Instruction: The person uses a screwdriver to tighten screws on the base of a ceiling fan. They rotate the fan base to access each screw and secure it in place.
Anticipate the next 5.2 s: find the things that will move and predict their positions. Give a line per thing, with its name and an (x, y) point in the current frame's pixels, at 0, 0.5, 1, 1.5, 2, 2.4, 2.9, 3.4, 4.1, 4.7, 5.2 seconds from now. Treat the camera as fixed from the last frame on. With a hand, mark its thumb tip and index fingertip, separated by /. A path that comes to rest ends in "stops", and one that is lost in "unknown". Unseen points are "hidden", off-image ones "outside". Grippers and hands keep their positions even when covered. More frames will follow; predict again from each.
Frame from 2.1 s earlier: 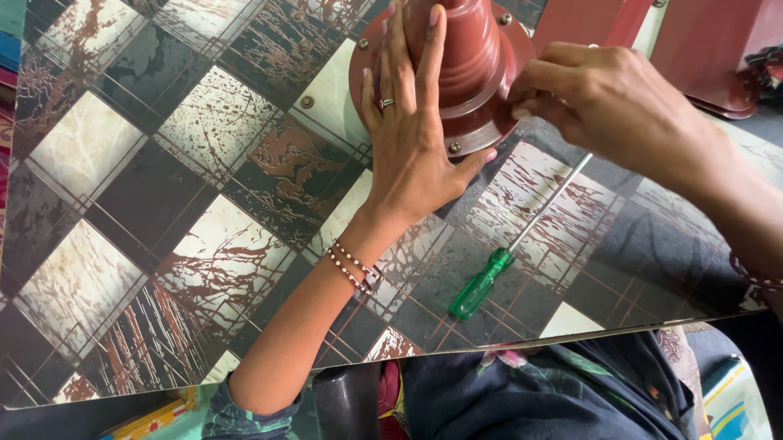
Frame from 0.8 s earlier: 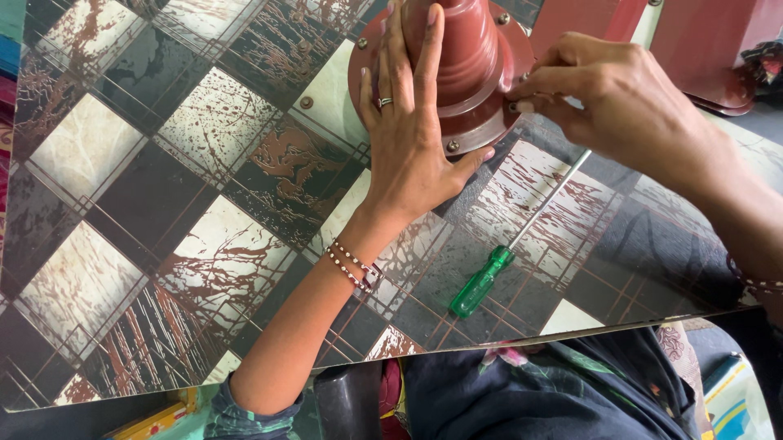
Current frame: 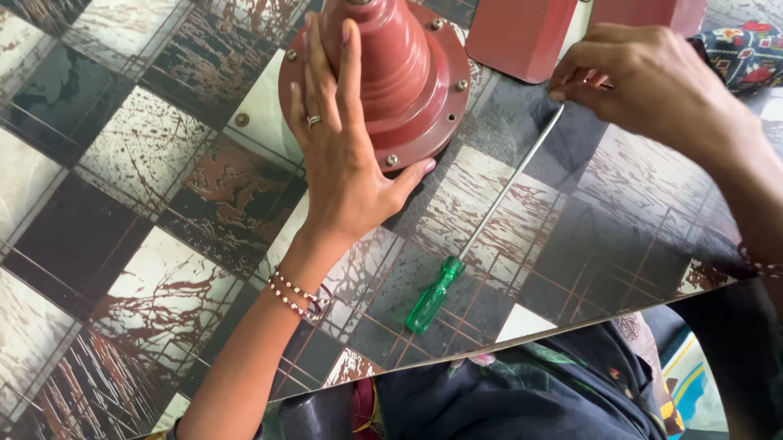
reddish-brown ceiling fan base: (377, 76) (381, 68) (368, 70) (369, 82) (379, 88) (377, 89) (378, 85) (377, 83) (357, 80) stops
green-handled screwdriver: (467, 247) (467, 247) (467, 247) (467, 247) (690, 70) outside (553, 9) (516, 28) (508, 52) (503, 71) (525, 57)
left hand: (437, 156)/(344, 46) (444, 157)/(336, 42) (442, 157)/(335, 44) (431, 160)/(341, 43) (403, 134)/(352, 40) (393, 134)/(355, 39) (394, 132)/(346, 43) (401, 129)/(342, 38) outside outside (563, 29)/(597, 16)
right hand: (560, 91)/(561, 81) (596, 20)/(594, 21) (465, 77)/(479, 55) (498, 239)/(465, 221) (666, 86)/(659, 78) outside unknown

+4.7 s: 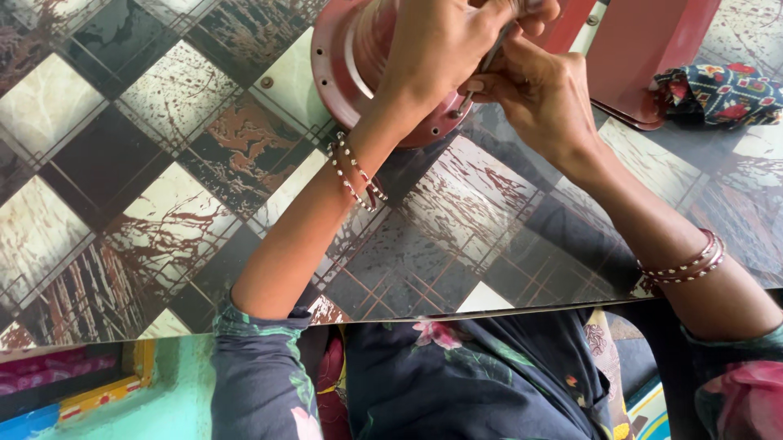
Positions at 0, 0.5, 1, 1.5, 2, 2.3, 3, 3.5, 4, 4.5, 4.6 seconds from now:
reddish-brown ceiling fan base: (385, 59) (385, 59) (385, 59) (385, 59) (385, 59) (385, 59) (403, 69) (401, 69) (395, 74) stops
green-handled screwdriver: (485, 67) (500, 56) (545, 36) (589, 17) (608, 23) (584, 31) (463, 195) (439, 205) stops
small metal screw: (455, 114) (455, 114) (455, 114) (455, 114) (455, 114) (455, 114) (455, 114) (455, 114) (444, 100) stops
left hand: outside/(536, 9) (521, 31)/(543, 24) (526, 39)/(549, 2) (550, 42)/(571, 18) (557, 57)/(576, 27) (558, 71)/(558, 22) (362, 37)/(330, 12) (372, 74)/(356, 26) (375, 81)/(355, 38) stops
right hand: (483, 76)/(489, 72) (478, 90)/(487, 81) (490, 87)/(505, 87) (493, 85)/(494, 74) (503, 96)/(499, 81) (512, 99)/(514, 94) (559, 142)/(536, 128) (546, 157)/(516, 143) (447, 104)/(464, 89) (465, 104)/(469, 93) (460, 97)/(457, 91)

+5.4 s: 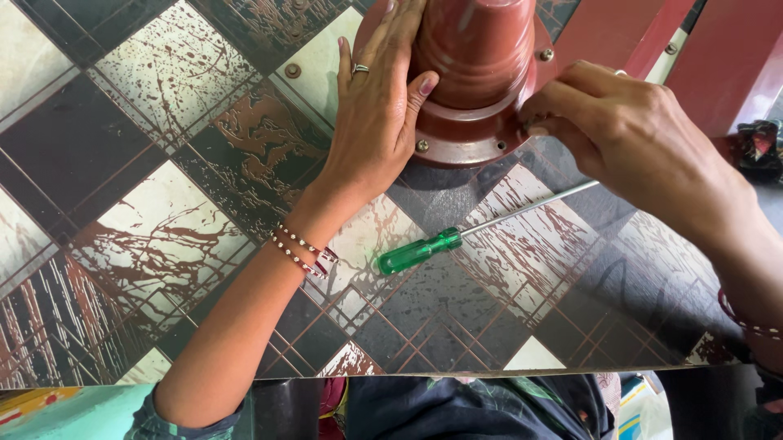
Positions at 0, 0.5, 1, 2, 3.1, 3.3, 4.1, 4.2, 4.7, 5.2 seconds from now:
reddish-brown ceiling fan base: (462, 73) (462, 75) (460, 75) (483, 82) (489, 85) (471, 79) (465, 60) stops
green-handled screwdriver: (475, 229) (475, 229) (475, 229) (475, 229) (482, 234) (479, 232) (688, 88) (668, 85) (639, 100) (619, 91)
left hand: (431, 78)/(417, 12) (431, 79)/(417, 11) (435, 86)/(420, 12) (497, 143)/outside (429, 64)/(407, 6) (396, 54)/(376, 12) (356, 33)/(395, 46) stops
right hand: (549, 120)/(540, 111) (560, 108)/(545, 104) (537, 129)/(556, 118) (577, 136)/(569, 91) (566, 238)/(547, 218) (578, 224)/(543, 211) (677, 89)/(735, 54) (684, 86)/(768, 35) (694, 72)/(738, 29) (662, 60)/(693, 60)

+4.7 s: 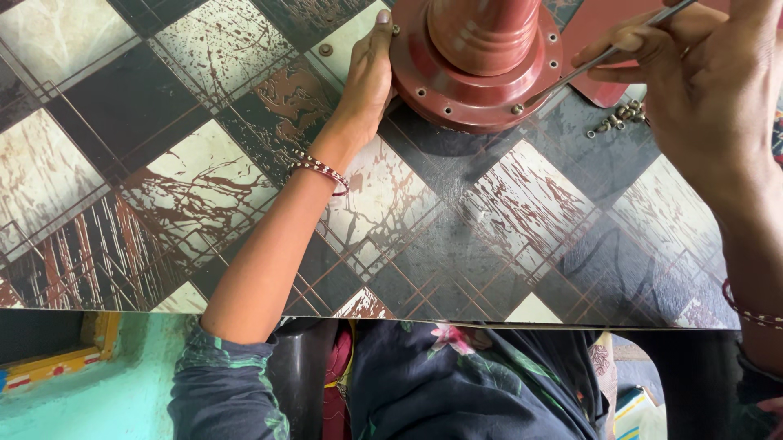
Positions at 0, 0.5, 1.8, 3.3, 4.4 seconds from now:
reddish-brown ceiling fan base: (477, 46) (478, 46) (430, 66) stops
green-handled screwdriver: (618, 49) (602, 45) (579, 61) (660, 3) hidden
left hand: (382, 17)/(412, 38) (382, 15)/(413, 33) outside (639, 10)/(663, 12) (625, 42)/(656, 31)
right hand: (664, 23)/outside (637, 15)/(661, 12) (609, 33)/(607, 32) (567, 81)/(581, 69) (562, 82)/(555, 54)

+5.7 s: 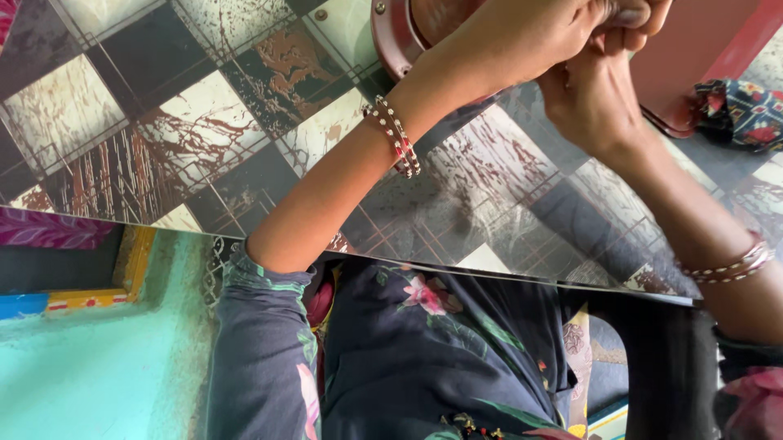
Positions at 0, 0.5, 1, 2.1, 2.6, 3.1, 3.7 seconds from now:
reddish-brown ceiling fan base: (428, 22) (428, 22) (475, 14) hidden (482, 23) (475, 13) (475, 13)
green-handled screwdriver: hidden (655, 59) outside (570, 13) (579, 11) outside outside
left hand: (616, 11)/(609, 26) (616, 76)/(612, 53) outside unknown
right hand: (551, 70)/(553, 53) (561, 84)/(553, 76) (568, 25)/(587, 10) outside/(575, 10) (568, 21)/(574, 23) (564, 81)/(569, 83) (548, 82)/(561, 64)

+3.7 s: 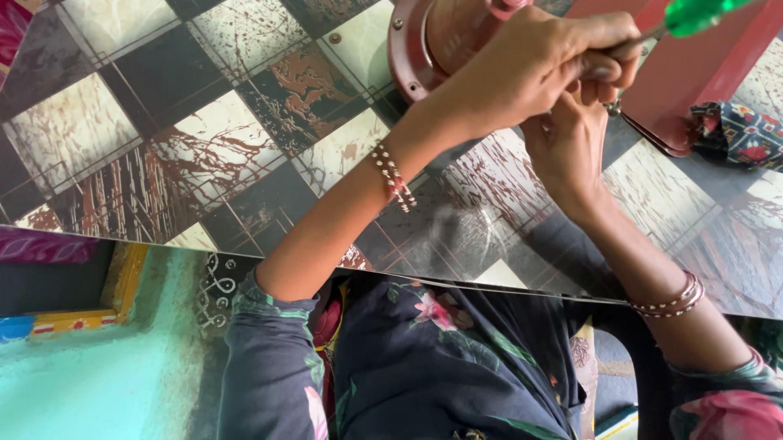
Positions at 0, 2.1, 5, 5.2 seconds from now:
reddish-brown ceiling fan base: (455, 39) (462, 59) hidden hidden
green-handled screwdriver: (667, 28) (599, 57) (468, 302) (468, 295)
left hand: (602, 56)/(624, 60) (525, 30)/(468, 8) unknown
right hand: (527, 104)/(538, 87) (569, 64)/(580, 56) (458, 233)/(492, 240) (471, 245)/(499, 246)

